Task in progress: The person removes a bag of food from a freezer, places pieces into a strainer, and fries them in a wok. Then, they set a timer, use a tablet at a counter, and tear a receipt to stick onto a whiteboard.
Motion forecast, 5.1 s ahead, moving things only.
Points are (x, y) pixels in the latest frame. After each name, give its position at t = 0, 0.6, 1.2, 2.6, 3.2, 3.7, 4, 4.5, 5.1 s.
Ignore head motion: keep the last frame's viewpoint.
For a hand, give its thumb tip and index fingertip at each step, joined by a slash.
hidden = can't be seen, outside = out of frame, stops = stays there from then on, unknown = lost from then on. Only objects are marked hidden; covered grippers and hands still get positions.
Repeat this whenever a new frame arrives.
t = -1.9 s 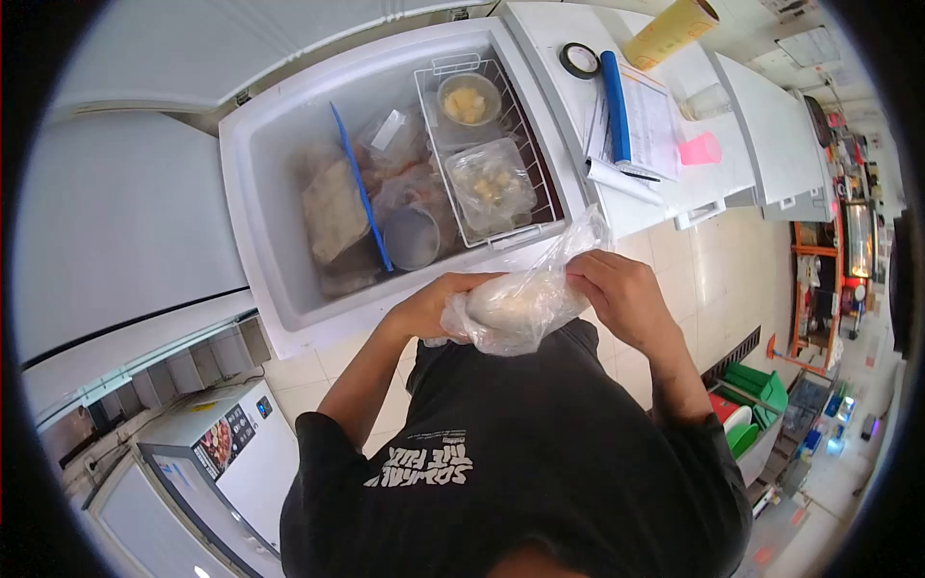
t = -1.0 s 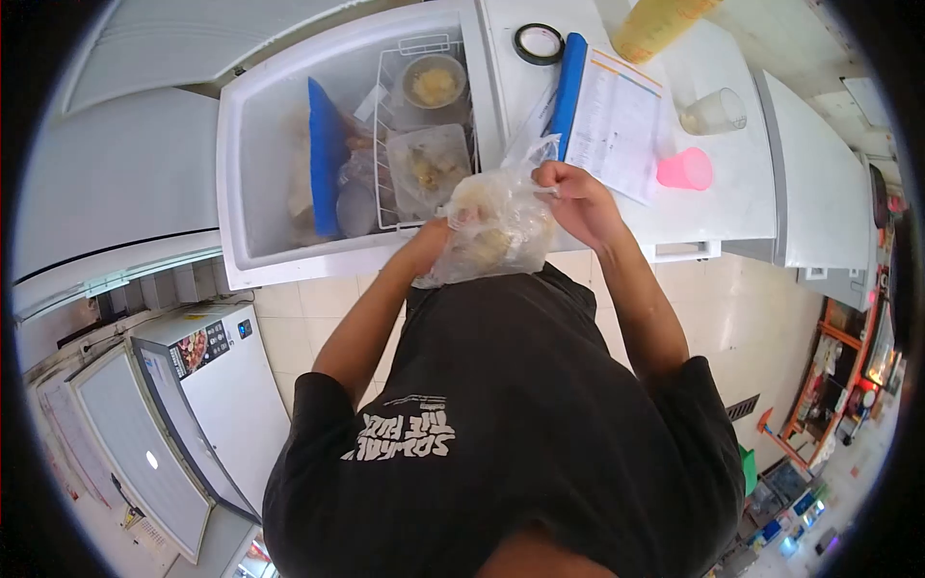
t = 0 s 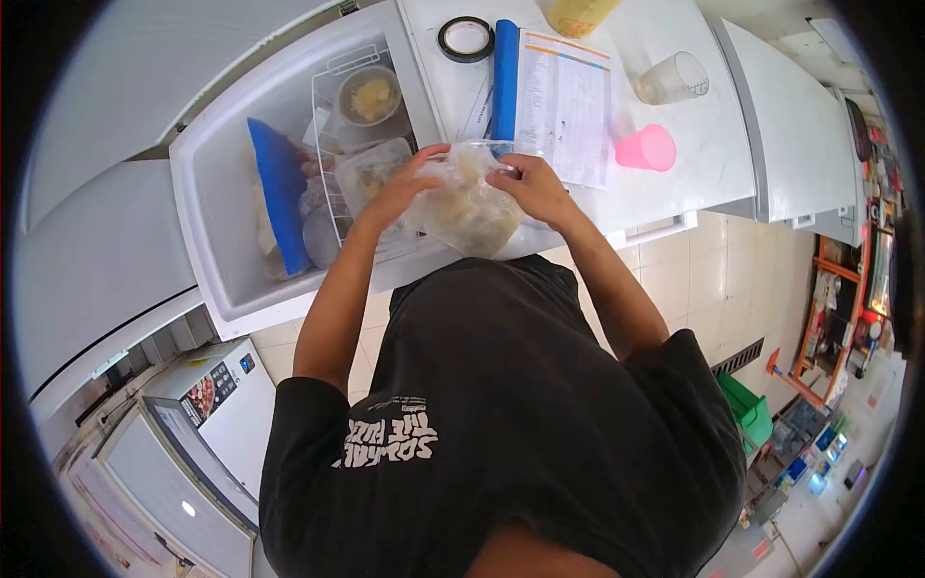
clear plastic bag of frozen food: (471, 205) (475, 215) (552, 141) (533, 129) (535, 128) (548, 137) (558, 120) (560, 126) (566, 140)
empty translucent plastic bag: hidden (407, 201) (496, 234) (475, 209) (503, 209) (522, 216) (475, 180) (517, 220) (490, 211)
left hand: (437, 163)/(450, 155) (379, 143)/(397, 152) (532, 166)/(527, 159) (513, 129)/(506, 126) (496, 96)/(522, 108) (531, 96)/(554, 116) (498, 124)/(489, 108) (535, 145)/(515, 137) (557, 106)/(539, 100)
right hand: (491, 178)/(499, 178) (512, 246)/(507, 238) (540, 165)/(576, 142) (554, 176)/(581, 132) (573, 171)/(587, 144) (586, 137)/(588, 139) (612, 110)/(613, 113) (582, 106)/(597, 95) (586, 111)/(594, 97)

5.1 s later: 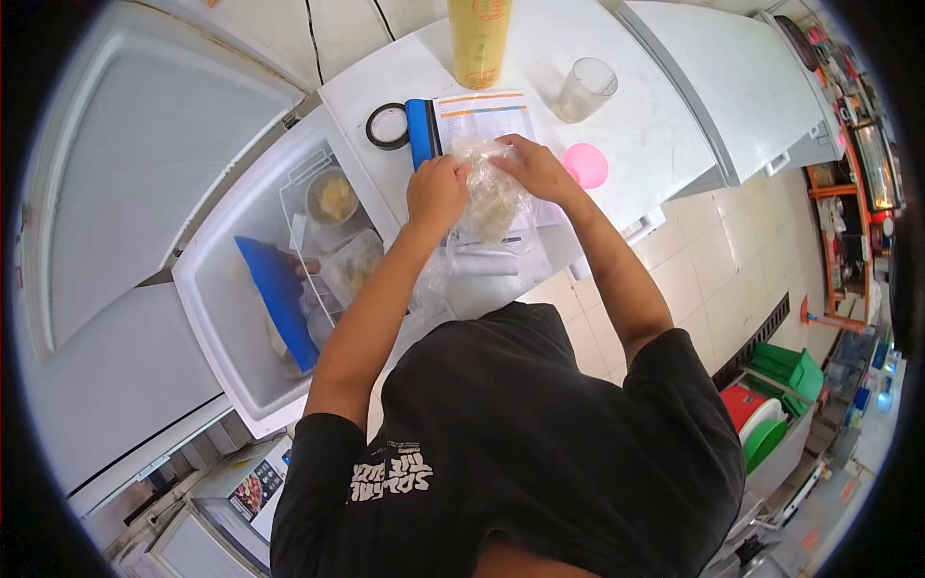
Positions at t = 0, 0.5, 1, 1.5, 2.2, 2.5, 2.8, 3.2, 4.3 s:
clear plastic bag of frozen food: (488, 197) (479, 212) (488, 209) (501, 212) (513, 206) (499, 213) (490, 206) (490, 203) (480, 206)
pink plastic cup: (585, 165) (585, 165) (585, 165) (585, 165) (622, 175) (644, 161) stops
left hand: (469, 169)/(453, 168) (463, 168)/(462, 182) (469, 224)/(451, 198) (494, 196)/(479, 187) (482, 182)/(489, 161) (509, 173)/(510, 163) (507, 160)/(490, 159) (495, 158)/(470, 172) (449, 146)/(438, 147)
right hand: (494, 164)/(503, 145) (495, 183)/(495, 151) (521, 154)/(515, 150) (518, 169)/(527, 149) (639, 175)/(677, 199) (650, 170)/(665, 177) (634, 169)/(654, 161) (514, 195)/(523, 157) (488, 150)/(482, 141)

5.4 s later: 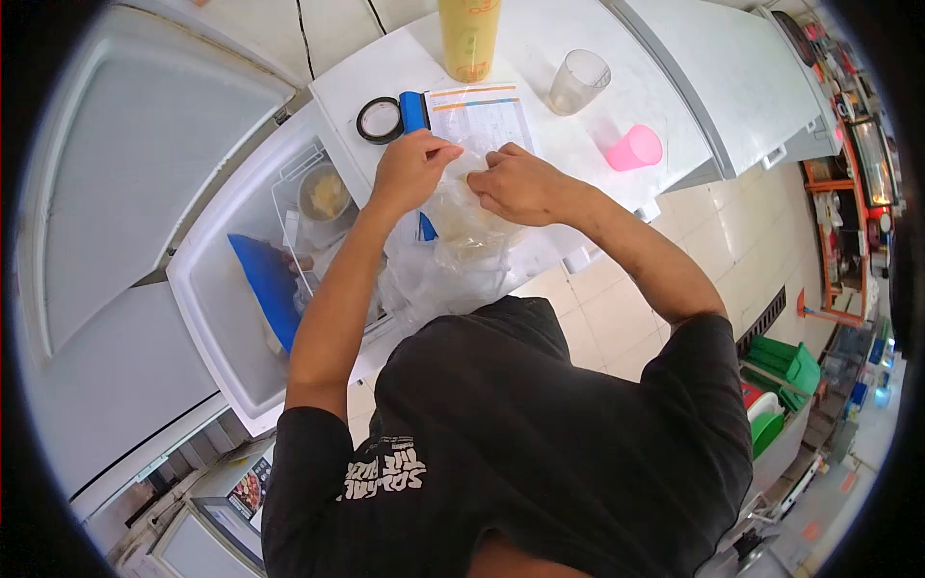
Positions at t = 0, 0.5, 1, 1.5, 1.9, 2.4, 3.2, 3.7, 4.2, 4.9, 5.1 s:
clear plastic bag of frozen food: (468, 220) (488, 215) (501, 227) (506, 218) (505, 216) (500, 229) (502, 221) (498, 226) (450, 206) (439, 206) (439, 206)
empty translucent plastic bag: (438, 282) (438, 282) (438, 282) (438, 282) (438, 282) (438, 282) (438, 282) (438, 282) (438, 282) (399, 271) (374, 230)
handful of yellow dumplings: hidden hidden hidden hidden (520, 176) hidden hidden (485, 183) (467, 83) (487, 180) (485, 182)
left hand: (458, 151)/(449, 156) (480, 243)/(461, 208) (479, 211)/(471, 191) (498, 243)/(471, 196) (487, 245)/(474, 223) (481, 236)/(472, 221) (484, 229)/(470, 209) (480, 223)/(478, 206) (429, 213)/(412, 194) (381, 218)/(393, 211) (328, 159)/(330, 163)
right hand: (494, 201)/(482, 194) (507, 213)/(497, 186) (519, 198)/(517, 187) (506, 195)/(498, 194) (510, 182)/(507, 177) (514, 191)/(505, 184) (516, 188)/(509, 186) (498, 189)/(479, 165) (464, 75)/(459, 69) (483, 177)/(490, 166) (480, 183)/(493, 168)

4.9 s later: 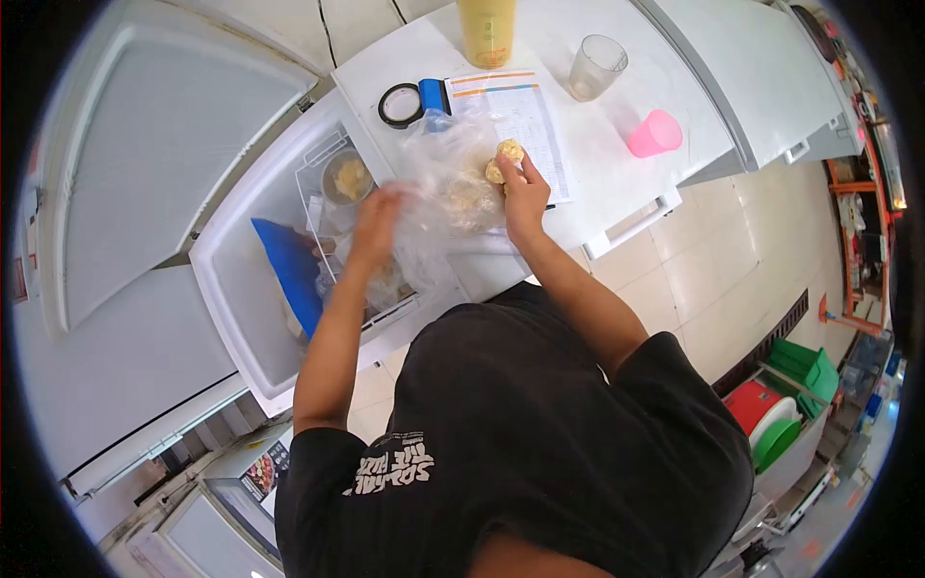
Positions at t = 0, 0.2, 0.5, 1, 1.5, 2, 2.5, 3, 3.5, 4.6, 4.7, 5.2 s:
clear plastic bag of frozen food: (457, 185) (457, 185) (457, 185) (455, 177) (466, 181) (383, 201) (346, 254) (294, 305) (287, 308) (351, 257) (344, 255) (347, 265)
empty translucent plastic bag: (416, 249) (393, 209) (373, 242) (389, 253) (389, 253) (389, 253) hidden hidden hidden hidden hidden hidden
handful of yellow dumplings: (504, 160) (503, 162) (508, 162) (494, 153) (518, 130) (466, 132) (478, 133) stops
left hand: (399, 194)/(412, 188) (348, 139)/(351, 143) (364, 107)/(354, 112) (460, 106)/(445, 106) (442, 130)/(446, 150) (323, 201)/(351, 185) (293, 260)/(312, 231) (254, 311)/(267, 280) (243, 317)/(255, 293) (348, 242)/(334, 240) (335, 242)/(342, 244) (365, 254)/(364, 248)
right hand: (501, 157)/(508, 147) (498, 163)/(511, 149) (503, 160)/(515, 147) (479, 156)/(496, 136) (511, 129)/(520, 118) (459, 128)/(480, 106) (394, 194)/(352, 216) (346, 198)/(357, 203) (329, 260)/(309, 286) (351, 300)/(335, 276) (365, 294)/(347, 261) (345, 276)/(334, 243)

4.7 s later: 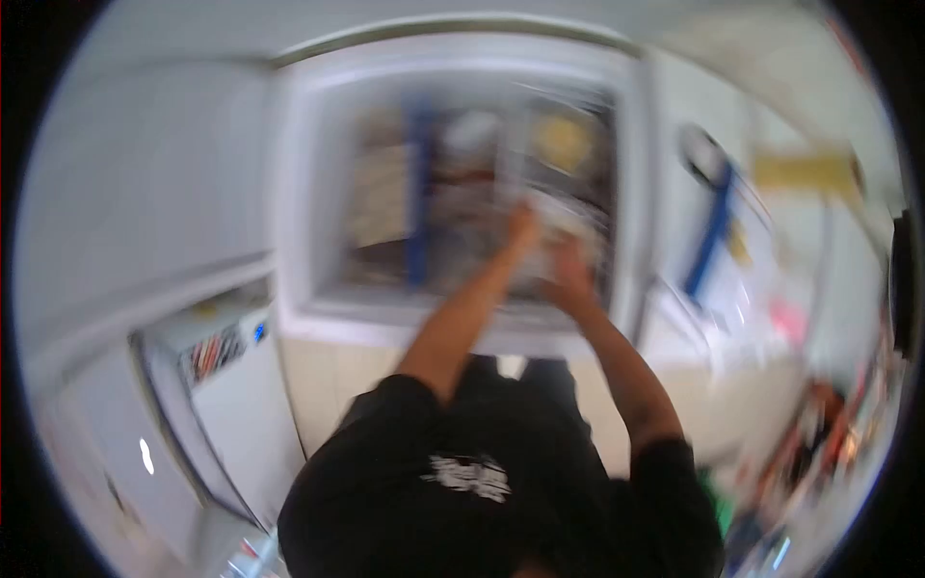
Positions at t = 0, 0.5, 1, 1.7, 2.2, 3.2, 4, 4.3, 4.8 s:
clear plastic bag of frozen food: (556, 234) (538, 244) (577, 231) (588, 254) (593, 271) hidden hidden hidden hidden
handful of yellow dumplings: (737, 240) (737, 240) (737, 240) (737, 240) (736, 239) (632, 498) outside outside outside
white chest freezer lid: (434, 12) (434, 12) (434, 12) outside outside (618, 367) stops
left hand: (535, 203)/(529, 206) (533, 227)/(534, 219) (552, 214)/(558, 213) unknown
right hand: (540, 285)/(551, 241) (540, 255)/(556, 214) (590, 225)/(598, 214) (542, 249)/(558, 222) (740, 258)/(765, 237) (634, 506)/(639, 496) outside outside outside

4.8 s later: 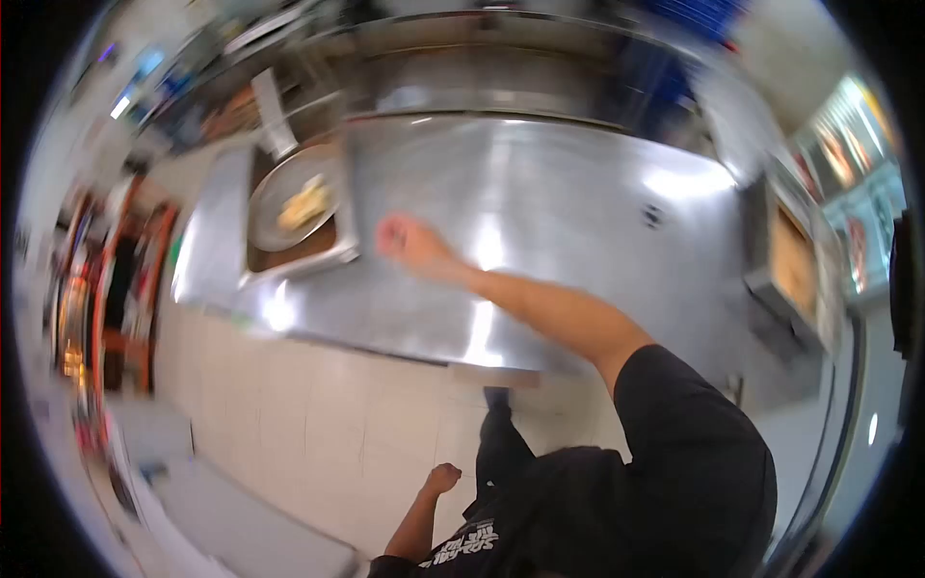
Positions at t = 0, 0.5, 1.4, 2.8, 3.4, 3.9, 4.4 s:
steel pan of flour with sieve: (824, 275) (824, 275) (824, 275) (817, 287) (842, 331) (864, 352) (868, 350)
left hand: (461, 475)/(459, 475) (620, 447)/(617, 444) (831, 451)/(829, 448) (831, 348)/(828, 348) (853, 381)/(853, 379) (868, 364)/(866, 365) (870, 359)/(865, 357)
right hand: (380, 248)/(380, 237) (717, 491)/(715, 492) unknown

